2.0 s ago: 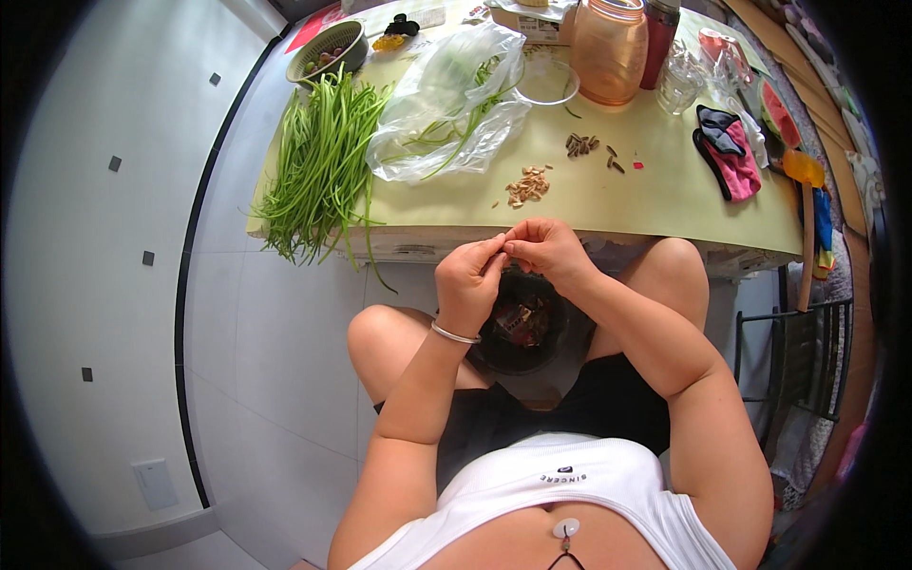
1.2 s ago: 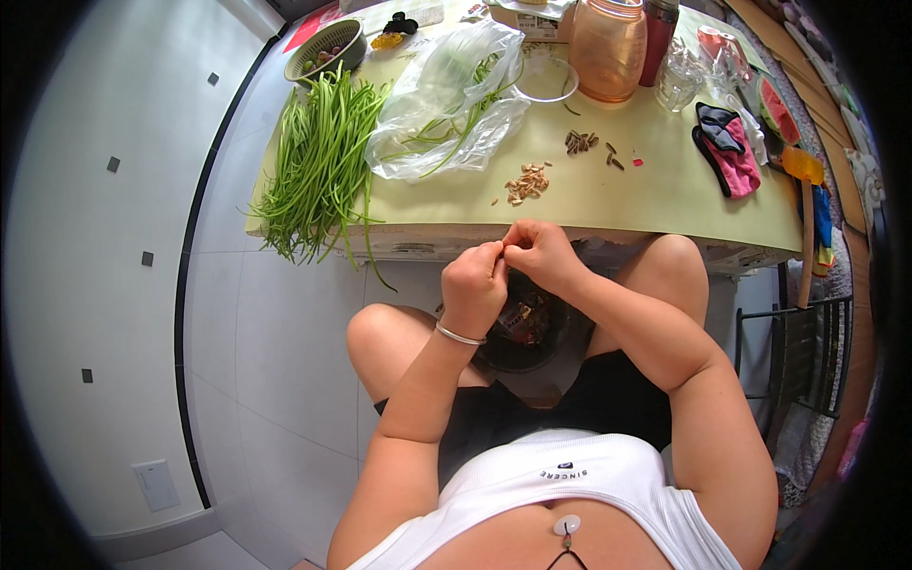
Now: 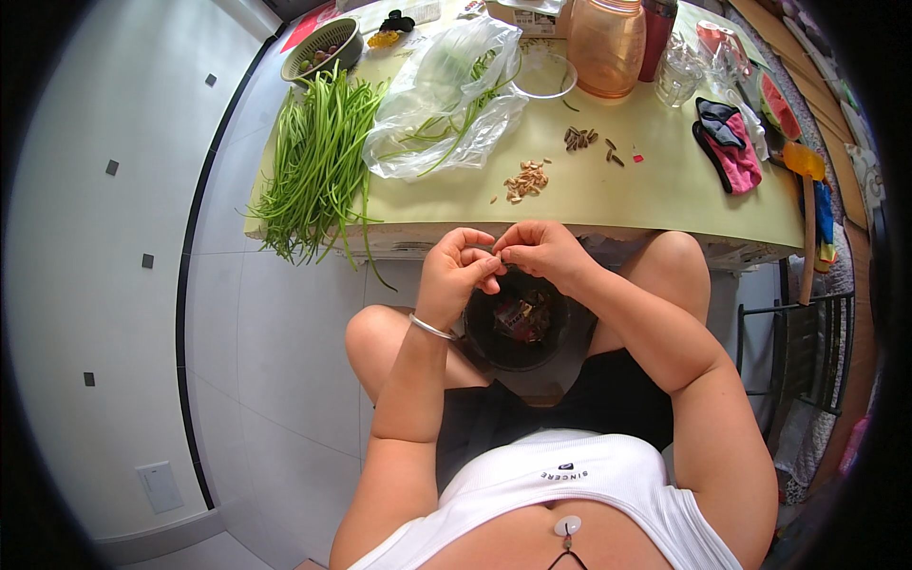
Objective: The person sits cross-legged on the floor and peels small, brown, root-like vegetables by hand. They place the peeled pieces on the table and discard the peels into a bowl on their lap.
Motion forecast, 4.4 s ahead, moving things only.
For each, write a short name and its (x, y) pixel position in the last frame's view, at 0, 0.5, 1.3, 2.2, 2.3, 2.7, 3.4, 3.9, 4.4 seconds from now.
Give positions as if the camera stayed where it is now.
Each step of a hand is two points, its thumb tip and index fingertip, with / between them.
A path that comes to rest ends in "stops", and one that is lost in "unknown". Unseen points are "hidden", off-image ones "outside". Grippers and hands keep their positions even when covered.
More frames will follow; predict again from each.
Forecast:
small brown seed: (499, 258) (502, 259) (493, 199) hidden hidden hidden hidden hidden hidden
small brown seed: (617, 160) (617, 160) (617, 160) (522, 223) (516, 226) (508, 237) (503, 240) (502, 244) (504, 274)
left hand: (494, 255)/(491, 243) (496, 256)/(494, 244) (486, 202)/(485, 198) (513, 238)/(514, 216) (512, 240)/(516, 221) (499, 242)/(506, 233) (501, 251)/(501, 235) (498, 253)/(497, 239) (500, 265)/(501, 265)
right hand: (504, 258)/(499, 255) (507, 257)/(505, 254) (523, 260)/(523, 257) (539, 219)/(533, 216) (525, 231)/(517, 228) (513, 239)/(515, 240) (509, 246)/(507, 245) (505, 243)/(508, 248) (511, 272)/(511, 271)

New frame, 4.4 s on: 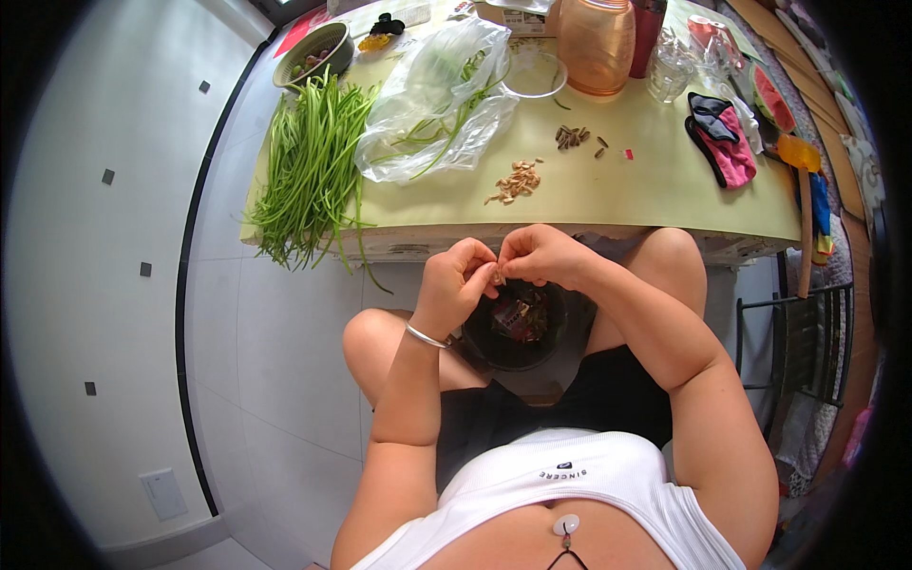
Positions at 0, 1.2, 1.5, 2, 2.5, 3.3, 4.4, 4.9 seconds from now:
small brown seed: (601, 141) (596, 148) (518, 215) (497, 231) (499, 238) (493, 271) hidden hidden
small brown seed: (598, 152) (598, 152) (598, 152) (598, 152) (598, 152) (598, 152) (592, 157) (500, 233)
left hand: (494, 266)/(495, 266) (488, 234)/(493, 226) (497, 236)/(499, 219) (489, 240)/(495, 225) (498, 249)/(497, 237) (486, 264)/(485, 261) (492, 235)/(496, 227) (507, 245)/(511, 228)
right hand: (505, 272)/(505, 271) (594, 165)/(590, 162) (530, 213)/(529, 207) (502, 238)/(501, 239) (499, 242)/(504, 244) (513, 275)/(518, 273) (591, 157)/(596, 155) (516, 238)/(506, 221)

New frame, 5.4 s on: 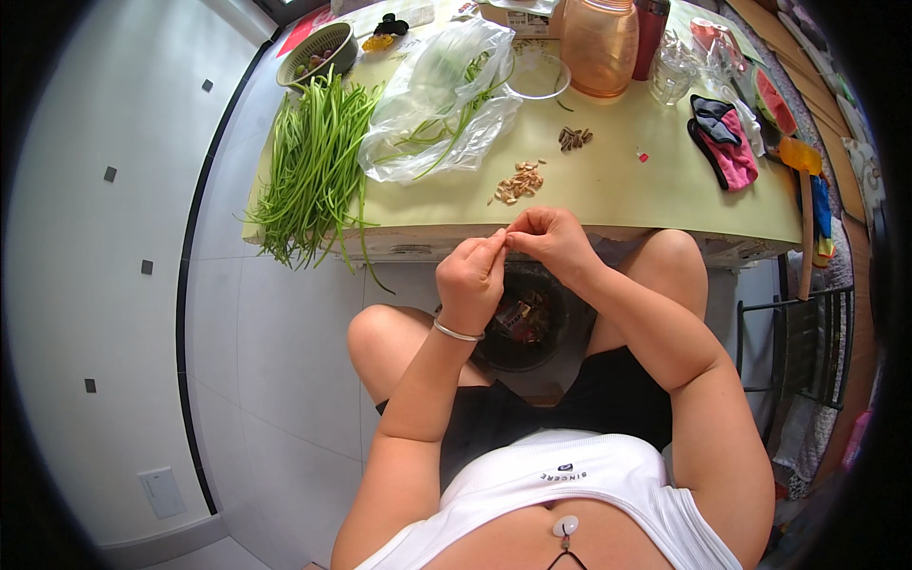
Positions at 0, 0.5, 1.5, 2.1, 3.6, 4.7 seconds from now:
small brown seed: (506, 232) (499, 242) (495, 261) (501, 266) hidden hidden
small brown seed: hidden hidden hidden hidden (573, 144) (501, 228)
left hand: (499, 245)/(503, 233) (499, 249)/(498, 237) (490, 263)/(485, 248) (496, 257)/(498, 251) (491, 227)/(492, 218) (494, 241)/(500, 226)
right hand: (508, 236)/(508, 240) (503, 241)/(505, 242) (501, 259)/(499, 258) (503, 260)/(504, 258) (575, 150)/(573, 141) (502, 232)/(502, 235)

